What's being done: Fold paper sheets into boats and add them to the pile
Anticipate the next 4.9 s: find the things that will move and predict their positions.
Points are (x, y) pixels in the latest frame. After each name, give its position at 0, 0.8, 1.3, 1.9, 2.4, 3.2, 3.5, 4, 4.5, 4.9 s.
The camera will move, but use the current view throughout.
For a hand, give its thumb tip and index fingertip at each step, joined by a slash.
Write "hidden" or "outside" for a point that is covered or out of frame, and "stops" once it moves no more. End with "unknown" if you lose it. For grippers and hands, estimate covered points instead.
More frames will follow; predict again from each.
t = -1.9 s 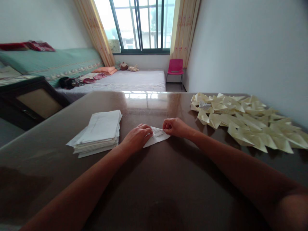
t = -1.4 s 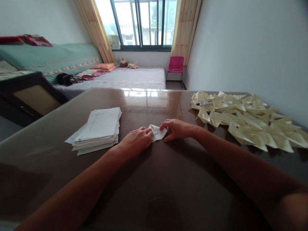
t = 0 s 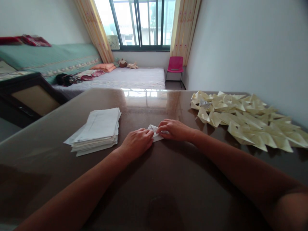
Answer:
white folded paper sheet: (155, 133) (155, 134) (156, 133) (156, 133) (155, 136) (154, 123) (155, 125) (157, 128) stops
left hand: (152, 138)/(150, 139) (147, 133)/(149, 130) (152, 140)/(158, 137) (144, 140)/(145, 141) (145, 138)/(144, 138) (154, 128)/(150, 125) (150, 131)/(154, 126) (151, 132)/(150, 134) (150, 128)/(151, 126) (150, 129)/(153, 125)
right hand: (161, 135)/(158, 136) (160, 129)/(162, 129) (161, 134)/(159, 134) (172, 137)/(171, 138) (159, 135)/(161, 131) (155, 129)/(157, 127) (160, 128)/(159, 127) (169, 130)/(165, 132) (169, 126)/(167, 127) (168, 127)/(166, 127)

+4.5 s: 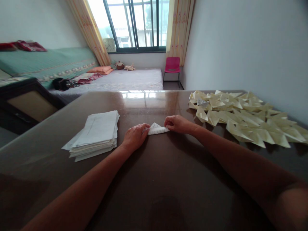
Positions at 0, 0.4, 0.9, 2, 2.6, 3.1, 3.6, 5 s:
white folded paper sheet: (156, 130) (156, 129) (156, 128) (155, 129) (159, 120) (158, 124) stops
left hand: (149, 129)/(150, 128) (149, 130)/(152, 126) (152, 137)/(160, 132) (142, 137)/(144, 138) (157, 124)/(160, 122) (156, 123)/(156, 125) (155, 125)/(156, 126) (159, 129)/(161, 126)
right hand: (168, 127)/(166, 127) (167, 128)/(165, 128) (164, 132)/(159, 133) (161, 129)/(161, 124) (163, 122)/(162, 124) (169, 110)/(167, 115) (165, 118)/(167, 123) (166, 131)/(164, 126)

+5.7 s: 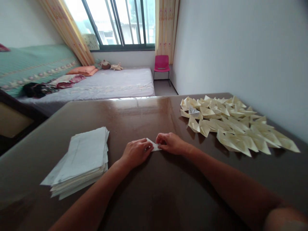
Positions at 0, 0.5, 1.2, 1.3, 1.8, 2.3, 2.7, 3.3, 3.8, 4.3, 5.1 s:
white folded paper sheet: (152, 146) (148, 150) (146, 144) (146, 145) (146, 145) (145, 146) (149, 145) (151, 135) (159, 146) stops
left hand: (152, 147)/(152, 147) (151, 152)/(153, 140) (151, 143)/(152, 141) (151, 142)/(151, 142) (152, 142)/(152, 143) (152, 142)/(152, 143) (149, 138)/(150, 136) (145, 134)/(143, 136) (153, 142)/(151, 143) (154, 142)/(153, 144) (155, 142)/(154, 142)
right hand: (160, 147)/(158, 144) (160, 147)/(159, 141) (156, 140)/(158, 141) (156, 141)/(157, 140) (155, 138)/(156, 137) (156, 141)/(156, 143) (158, 141)/(158, 143) (160, 142)/(162, 145) (155, 139)/(154, 134) (156, 139)/(154, 139) (156, 140)/(153, 132)

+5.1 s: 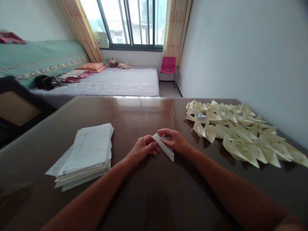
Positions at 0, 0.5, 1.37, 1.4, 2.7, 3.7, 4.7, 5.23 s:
white folded paper sheet: (165, 147) (165, 148) (165, 151) (166, 151) (163, 145) (161, 149) (157, 144) (156, 146)
left hand: (160, 143)/(158, 143) (160, 142)/(160, 144) (161, 141)/(159, 145) (161, 142)/(159, 145) (162, 143)/(159, 144) (164, 146)/(164, 145) (150, 143)/(152, 140) (149, 148)/(152, 149)
right hand: (161, 141)/(158, 133) (161, 140)/(158, 141) (159, 139)/(161, 137) (159, 139)/(160, 138) (162, 133)/(162, 138) (159, 136)/(157, 140) (163, 140)/(159, 138) (167, 146)/(160, 148)

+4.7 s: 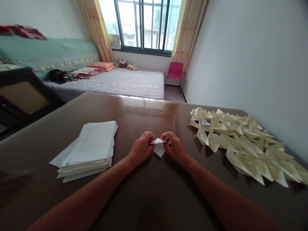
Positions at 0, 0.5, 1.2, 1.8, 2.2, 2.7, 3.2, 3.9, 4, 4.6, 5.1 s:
left hand: (152, 144)/(154, 142) (151, 149)/(153, 151) (156, 150)/(161, 142) (157, 151)/(162, 141) (158, 158)/(161, 142) (157, 153)/(159, 150) (155, 145)/(155, 144) (153, 145)/(154, 142) (153, 144)/(154, 142) (152, 148)/(157, 147) (147, 151)/(153, 149)
right hand: (166, 143)/(162, 140) (168, 150)/(161, 151) (168, 144)/(167, 144) (171, 148)/(169, 149) (163, 150)/(159, 149) (166, 156)/(161, 148) (164, 145)/(162, 146) (165, 144)/(164, 142) (165, 144)/(164, 142) (164, 144)/(162, 145) (168, 150)/(168, 150)

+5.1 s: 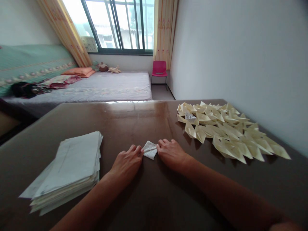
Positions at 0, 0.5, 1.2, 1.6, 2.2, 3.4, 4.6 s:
white folded paper sheet: (150, 150) (150, 151) (147, 157) (146, 141) (150, 147) (150, 145) (148, 145)
left hand: (137, 158)/(144, 154) (145, 152)/(142, 154) (148, 153)/(149, 144) (147, 146)/(146, 143) (145, 152)/(148, 152) (144, 151)/(153, 145) (141, 146)/(145, 143)
right hand: (158, 151)/(159, 152) (153, 147)/(154, 144) (150, 151)/(148, 152) (149, 148)/(150, 140) (154, 153)/(151, 147) (156, 146)/(156, 147) (153, 146)/(151, 143)

